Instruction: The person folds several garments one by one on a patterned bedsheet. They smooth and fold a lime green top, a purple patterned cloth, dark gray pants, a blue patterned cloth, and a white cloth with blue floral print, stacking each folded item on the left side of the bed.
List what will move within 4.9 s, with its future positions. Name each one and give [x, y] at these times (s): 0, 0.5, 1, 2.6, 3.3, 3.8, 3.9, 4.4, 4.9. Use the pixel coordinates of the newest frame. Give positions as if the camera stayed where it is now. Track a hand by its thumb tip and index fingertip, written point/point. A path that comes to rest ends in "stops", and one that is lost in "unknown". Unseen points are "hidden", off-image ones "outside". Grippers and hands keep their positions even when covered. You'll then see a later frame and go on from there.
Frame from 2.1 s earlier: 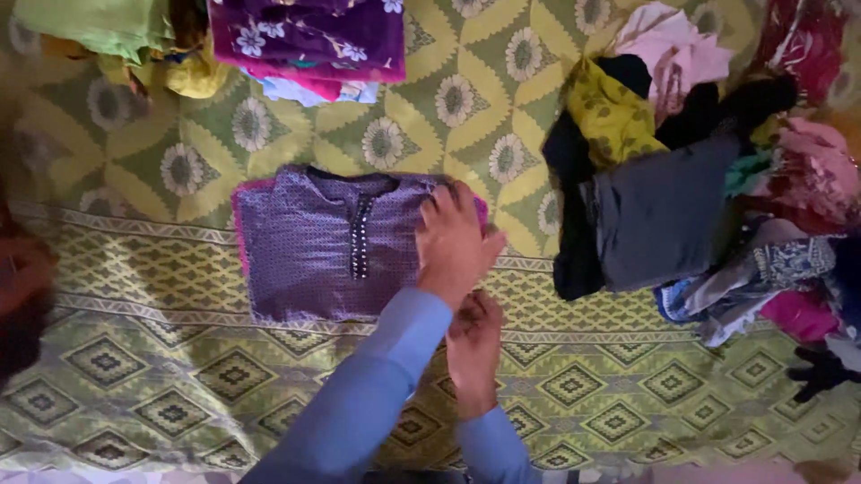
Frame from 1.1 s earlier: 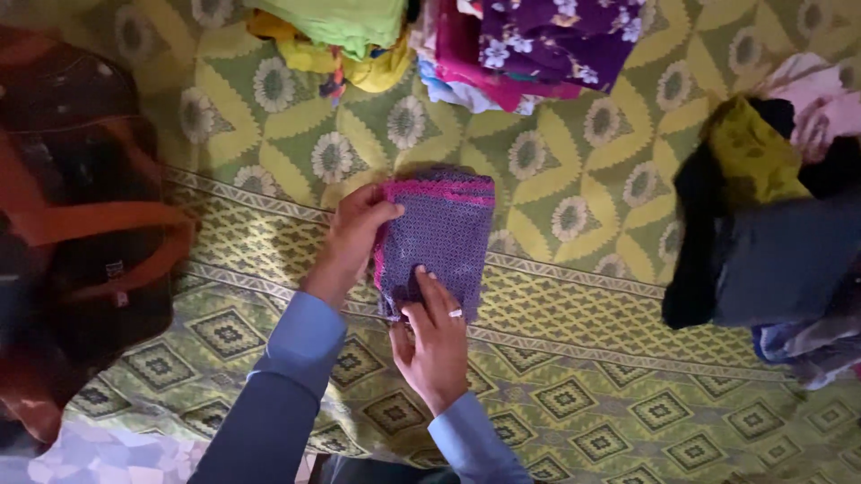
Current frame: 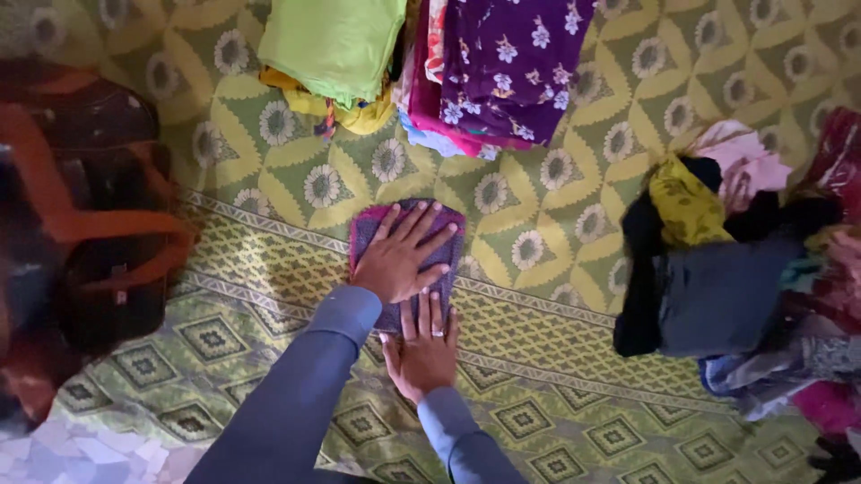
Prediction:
purple patterned top with pink trim: [408, 262] [407, 272] [404, 268] [356, 62] [351, 45] [327, 26] stops
dark gray pants: [720, 296] [720, 296] [720, 296] [720, 296] [720, 296] [720, 296] [720, 296] [720, 296] [748, 331]
left hand: [444, 270]/[452, 226] [388, 310]/[361, 302] [382, 292]/[376, 283] [413, 65]/outside [414, 60]/outside [414, 103]/[419, 80] [463, 175]/[470, 160] [677, 401]/[677, 384] [672, 409]/[704, 399]
right hand: [386, 337]/[408, 297] [475, 393]/[486, 362] [435, 287]/[448, 271] [319, 359]/[333, 330] [374, 329]/[386, 306] [468, 409]/[475, 383] [506, 409]/[513, 388] [655, 388]/[667, 377] [694, 399]/[684, 396]

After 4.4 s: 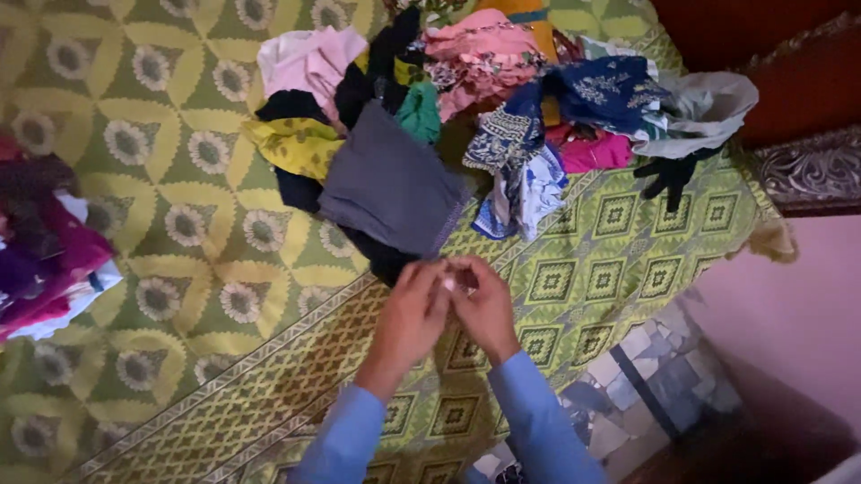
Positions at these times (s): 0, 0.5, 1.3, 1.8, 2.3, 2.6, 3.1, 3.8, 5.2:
dark gray pants: [393, 186] [408, 194] [409, 298] [292, 385] outside [157, 384] [268, 423] [276, 409] [174, 366]
left hand: [444, 284]/[444, 266] [429, 305]/[435, 277] [406, 406]/[403, 368] outside outside outside outside [219, 361]/[181, 343] [203, 459]/[199, 446]
right hand: [445, 279]/[452, 257] [455, 269]/[453, 271] [402, 370]/[387, 344] [419, 313]/[412, 296] [307, 342]/[272, 328] [377, 400]/[351, 391] [398, 444]/[394, 433] [240, 329]/[239, 301] [275, 401]/[261, 389]

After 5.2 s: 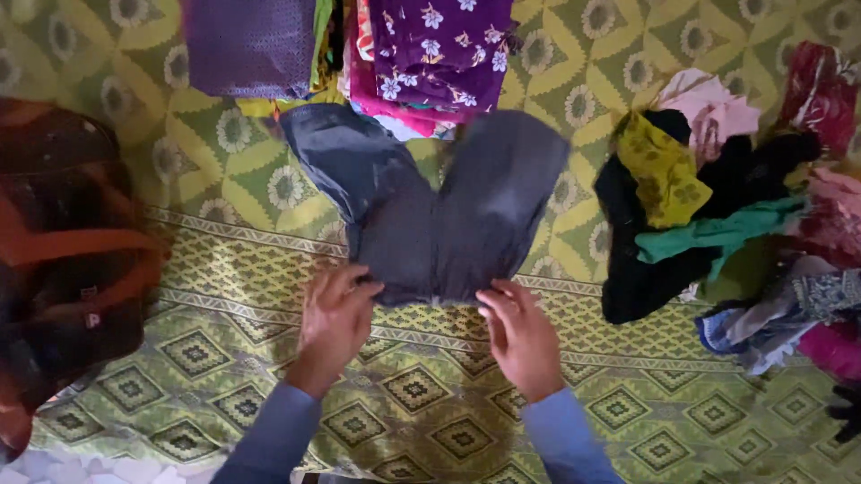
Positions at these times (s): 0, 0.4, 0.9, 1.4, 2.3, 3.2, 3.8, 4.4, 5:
dark gray pants: [433, 222] [410, 300] [416, 301] [417, 295] [399, 287] [412, 304] [385, 277] [367, 268] [359, 269]
left hand: [369, 301]/[376, 290] [358, 386]/[359, 371] [372, 391]/[364, 369] [392, 405]/[366, 371] [545, 199]/[543, 190] [548, 207]/[542, 198] [336, 182]/[347, 183] [306, 204]/[293, 201] [326, 180]/[317, 165]
right hand: [484, 312]/[484, 294] [465, 394]/[465, 376] [465, 396]/[469, 380] [468, 396]/[473, 376] [470, 396]/[475, 379] [459, 401]/[465, 372] [390, 403]/[407, 364] [369, 396]/[375, 363] [340, 402]/[348, 352]

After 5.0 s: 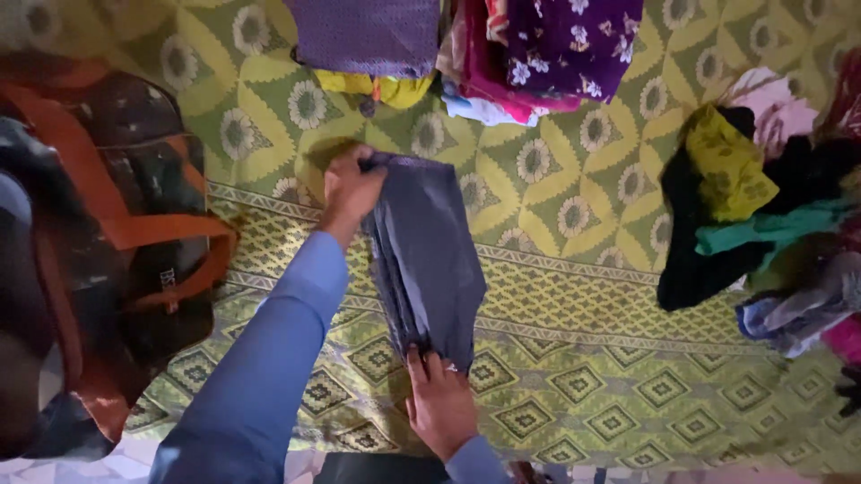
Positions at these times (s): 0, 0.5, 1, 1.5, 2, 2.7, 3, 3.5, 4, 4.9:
dark gray pants: [424, 262] [424, 268] [414, 299] [414, 292] [427, 301] [423, 295] [419, 299] [410, 303] [411, 294] [404, 266]
left hand: [387, 168]/[376, 151] [418, 358]/[398, 359] [412, 409]/[398, 403] [460, 334]/[467, 286] [433, 297]/[419, 271] [364, 218]/[349, 217] [347, 231]/[333, 227] [459, 356]/[468, 311] [388, 299]/[434, 294] [391, 231]/[364, 197]
right hand: [408, 395]/[415, 346] [460, 380]/[474, 368] [447, 406]/[453, 389] [475, 411]/[478, 401] [476, 408]/[482, 396] [445, 433]/[450, 401] [441, 441]/[439, 408] [470, 413]/[491, 394] [476, 349]/[465, 342] [378, 349]/[389, 308]

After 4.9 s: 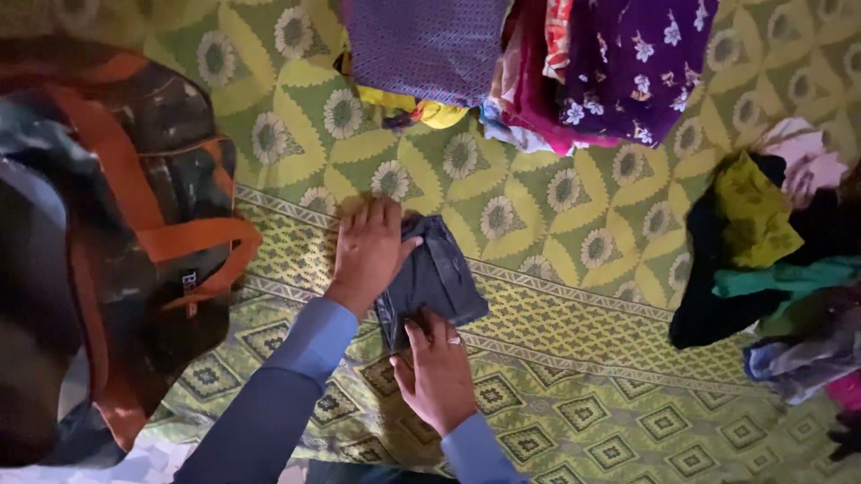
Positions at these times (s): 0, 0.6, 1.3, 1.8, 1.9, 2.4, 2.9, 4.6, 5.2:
dark gray pants: [430, 280] [447, 282] [498, 310] [497, 332] [508, 326] outside outside hidden hidden
left hand: [419, 242]/[396, 206] [433, 289]/[419, 278] [507, 402]/[510, 385] [469, 349]/[452, 330] [480, 325]/[460, 296] [419, 0]/outside [509, 26]/outside outside [644, 406]/[653, 400]
right hand: [397, 361]/[411, 321] [428, 349]/[428, 314] [516, 358]/[509, 343] [527, 351]/[518, 331] [539, 328]/[527, 305] [511, 17]/outside [447, 149]/[465, 128] [748, 390]/[766, 386] outside

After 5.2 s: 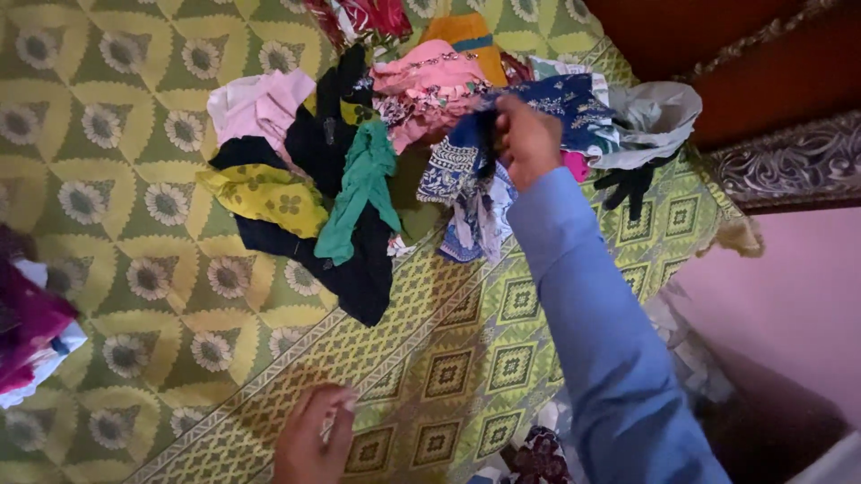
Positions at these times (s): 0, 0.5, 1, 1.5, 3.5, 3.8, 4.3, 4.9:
navy blue garment with pale motifs: [518, 124] [299, 322] [331, 450] [286, 476] outside outside outside outside
left hand: [352, 411]/[355, 397] [356, 413]/[338, 390] outside/[325, 483] outside/[267, 480] outside outside outside outside
right hand: [516, 89]/[512, 113] [370, 395]/[379, 393] [416, 467]/[421, 448] outside/[304, 430] unknown

